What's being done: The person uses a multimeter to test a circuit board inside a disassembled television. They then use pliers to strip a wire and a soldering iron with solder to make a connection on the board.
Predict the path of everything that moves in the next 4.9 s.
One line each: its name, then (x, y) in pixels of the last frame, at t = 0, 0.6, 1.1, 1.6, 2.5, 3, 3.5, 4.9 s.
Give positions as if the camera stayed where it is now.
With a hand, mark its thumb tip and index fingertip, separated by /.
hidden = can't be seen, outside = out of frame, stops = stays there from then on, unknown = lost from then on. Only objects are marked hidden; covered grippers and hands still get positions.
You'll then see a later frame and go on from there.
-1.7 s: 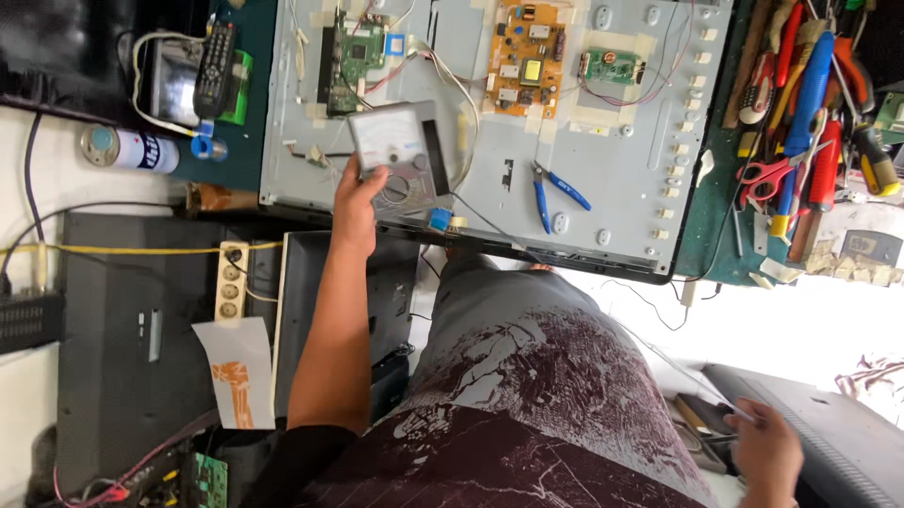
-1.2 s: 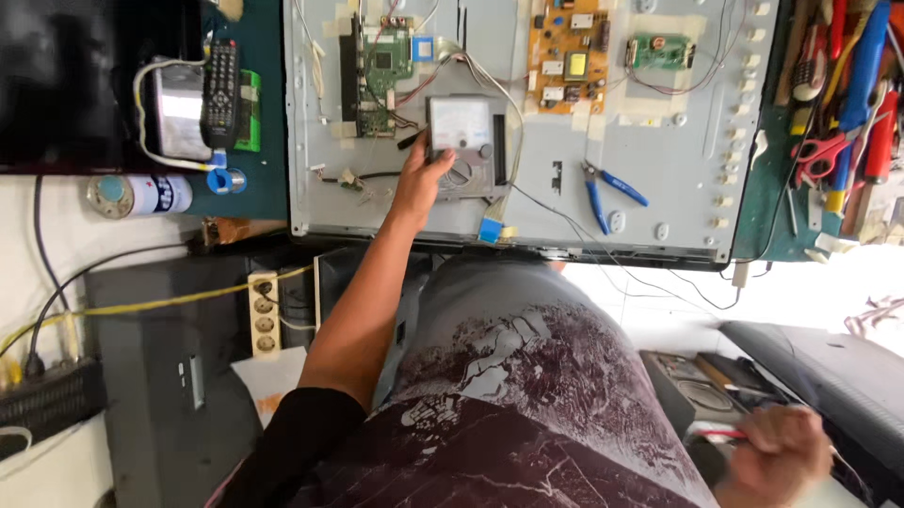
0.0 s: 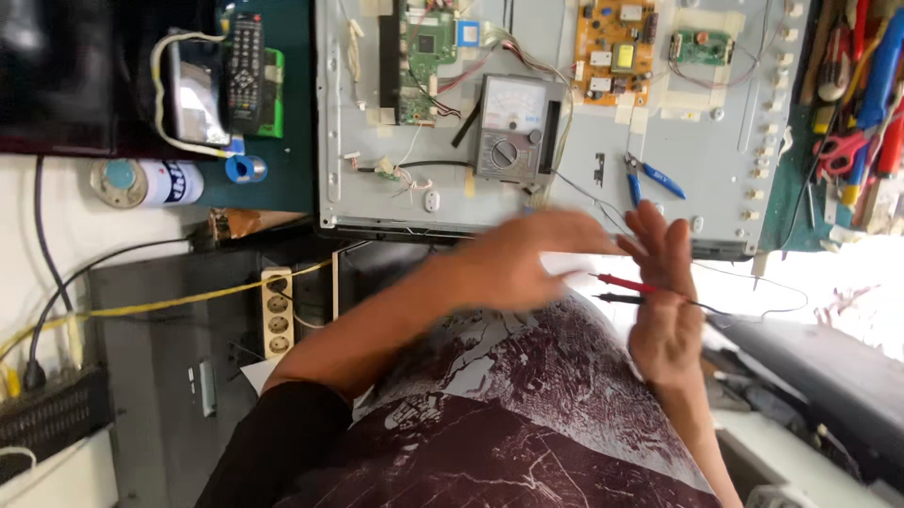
red test probe: (630, 285) (281, 315) (429, 324) (503, 231) (445, 188) (438, 185) (365, 157) (353, 164)
black test probe: (623, 298) (759, 290) (835, 286) (602, 268) (515, 218) (509, 211) (445, 177) (431, 183)
left hand: (579, 273)/(621, 248) (315, 282)/(310, 271) (463, 303)/(454, 301) (533, 230)/(528, 217) (474, 188)/(471, 183) (467, 182)/(462, 177) (408, 141)/(395, 140) (393, 147)/(380, 145)
right hand: (676, 299)/(682, 219) (897, 377)/(886, 376) (863, 291)/(846, 263) (576, 258)/(577, 242) (497, 208)/(497, 202) (492, 202)/(493, 202) (558, 141)/(560, 137) (539, 141)/(538, 135)

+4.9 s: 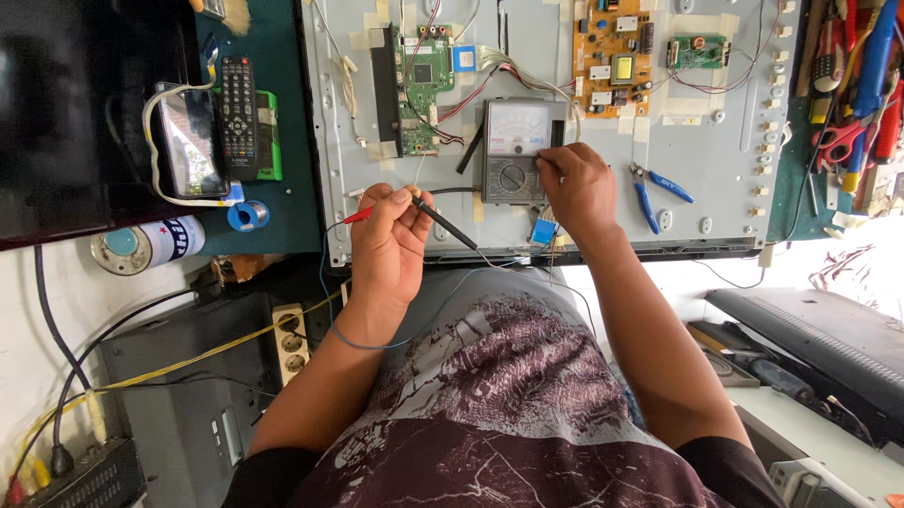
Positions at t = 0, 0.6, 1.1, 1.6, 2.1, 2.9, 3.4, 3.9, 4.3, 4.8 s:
red test probe: (364, 214) (366, 214) (367, 215) (365, 217) (367, 216) (405, 217) (219, 167) (380, 170) (393, 174) (401, 168)
black test probe: (445, 224) (448, 225) (449, 227) (447, 227) (448, 228) (476, 231) (551, 215) (608, 203) stops
left hand: (404, 193)/(390, 191) (406, 195)/(394, 192) (407, 197)/(394, 194) (406, 197)/(394, 196) (408, 198)/(395, 195) (447, 204)/(430, 200) (257, 146)/(253, 138) (398, 167)/(395, 158) (408, 167)/(404, 159) (414, 162)/(410, 153)
right hand: (545, 163)/(543, 157) (546, 163)/(543, 155) (545, 162)/(543, 155) (546, 162)/(554, 145) (546, 163)/(546, 155) (472, 250)/(465, 231) unknown

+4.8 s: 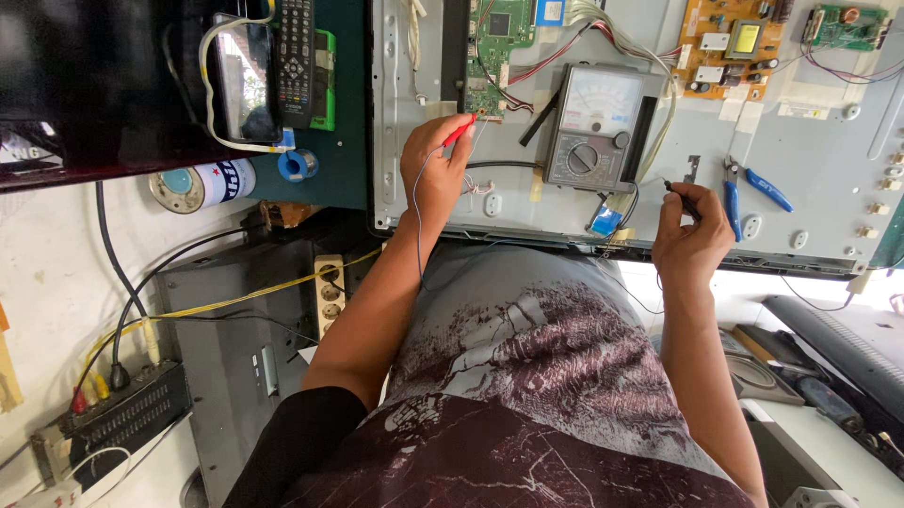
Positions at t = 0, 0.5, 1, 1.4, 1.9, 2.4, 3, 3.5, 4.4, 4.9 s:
black test probe: (682, 199) (683, 199) (682, 198) (552, 133) hidden hidden hidden (496, 103) stops
right hand: (679, 197)/(676, 190) (681, 197)/(675, 191) (682, 194)/(677, 188) (550, 134)/(538, 121) (485, 111)/(477, 97) (485, 112)/(477, 100) (487, 115)/(478, 98) (494, 105)/(483, 94) stops

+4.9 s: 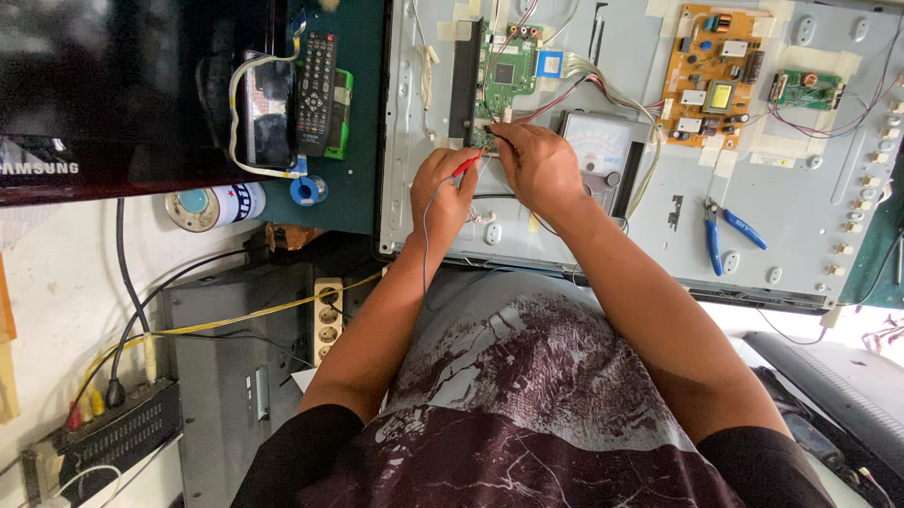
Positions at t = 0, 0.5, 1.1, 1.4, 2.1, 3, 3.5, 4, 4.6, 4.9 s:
red test probe: (466, 165) (465, 164) (465, 167) (463, 165) (465, 165) (462, 181) (606, 303) (720, 359) (660, 325) (650, 329)
black test probe: (504, 143) (506, 91) (491, 88) (486, 92) (487, 90) (679, 185) (690, 276) (734, 348) (667, 335) hidden
left hand: (474, 162)/(477, 156) (474, 163)/(478, 154) (473, 164)/(481, 154) (472, 163)/(474, 156) (472, 162)/(478, 155) (473, 177)/(478, 165) (620, 296)/(656, 280) (575, 302)/(606, 270) (484, 283)/(479, 270) (449, 219)/(447, 213)
right hand: (499, 143)/(493, 135) (503, 94)/(497, 80) (491, 95)/(488, 78) (488, 97)/(483, 86) (491, 99)/(485, 81) (669, 192)/(674, 185) (663, 292)/(687, 269) (717, 358)/(722, 350) (655, 338)/(655, 330) (642, 336)/(645, 331)

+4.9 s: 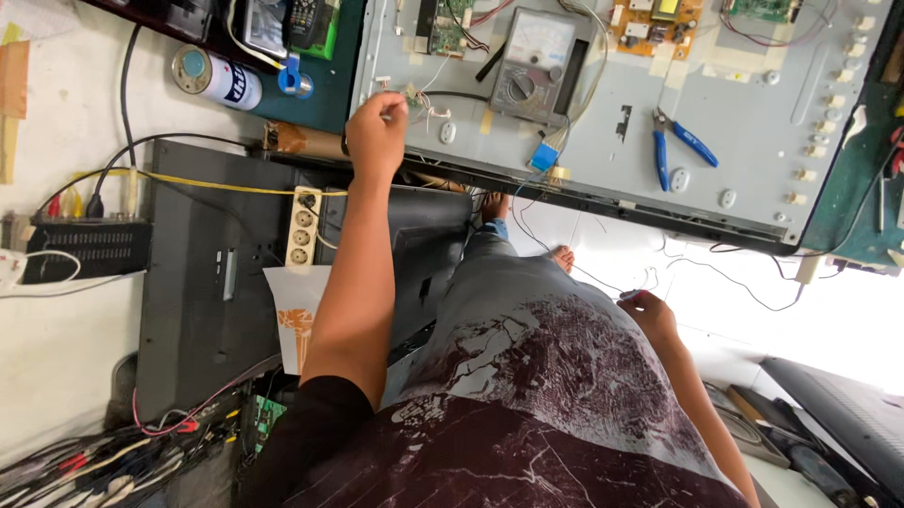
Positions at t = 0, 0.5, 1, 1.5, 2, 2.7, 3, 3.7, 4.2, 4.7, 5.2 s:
gray analog multimeter: (540, 68) (540, 68) (540, 68) (555, 69) (561, 90) outside outside outside outside stops
red test probe: (627, 295) (614, 278) hidden hidden hidden hidden hidden hidden hidden hidden hidden
small bundle of white wire: (420, 103) (434, 106) (424, 79) (415, 83) (430, 105) (411, 102) (399, 124) (508, 201) (568, 218) (600, 173) (606, 187)
blue-handled cutting pliers: (674, 143) (674, 143) (674, 143) (674, 143) (674, 143) (674, 143) (674, 143) (674, 143) (670, 135) (688, 170) (699, 177)
left hand: (406, 106)/(406, 102) (426, 82)/(431, 90) (406, 69)/(404, 69) (407, 76)/(405, 77) (418, 81)/(413, 78) (391, 71)/(387, 76) (371, 107)/(369, 117) (481, 179)/(479, 180) (561, 178)/(557, 175) (610, 179)/(610, 174) (620, 190)/(617, 186)
right hand: (617, 300)/(623, 298) (612, 292)/(624, 279) (592, 162)/(603, 170) (592, 106)/(604, 102) (603, 123)/(616, 118) outside outside unknown

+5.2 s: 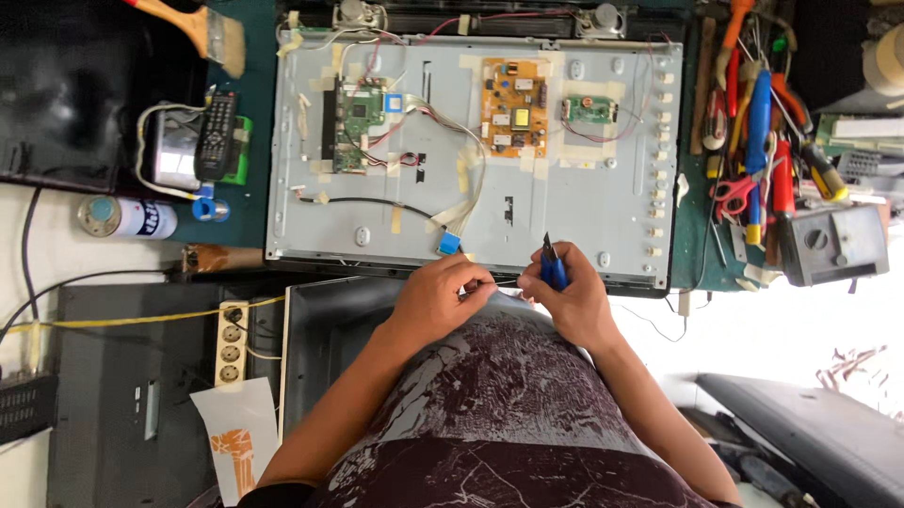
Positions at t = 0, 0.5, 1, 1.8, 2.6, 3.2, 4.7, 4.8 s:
small bundle of white wire: (477, 286) (489, 295) (475, 294) (433, 275) (424, 277) (431, 281) (520, 293) (515, 296)
blue-handled cutting pliers: (552, 264) (539, 272) (531, 262) (514, 253) (482, 267) (521, 256) (569, 293) (560, 294)
left hand: (492, 285)/(490, 281) (493, 293)/(490, 293) (488, 291)/(484, 290) (440, 267)/(441, 256) (441, 263)/(447, 252) (448, 268)/(458, 258) (524, 302)/(525, 295) (524, 301)/(524, 290)
right hand: (519, 281)/(533, 261) (520, 288)/(523, 269) (514, 281)/(515, 260) (487, 250)/(490, 248) (464, 254)/(465, 256) (493, 257)/(489, 255) (545, 295)/(537, 293) (546, 295)/(538, 291)

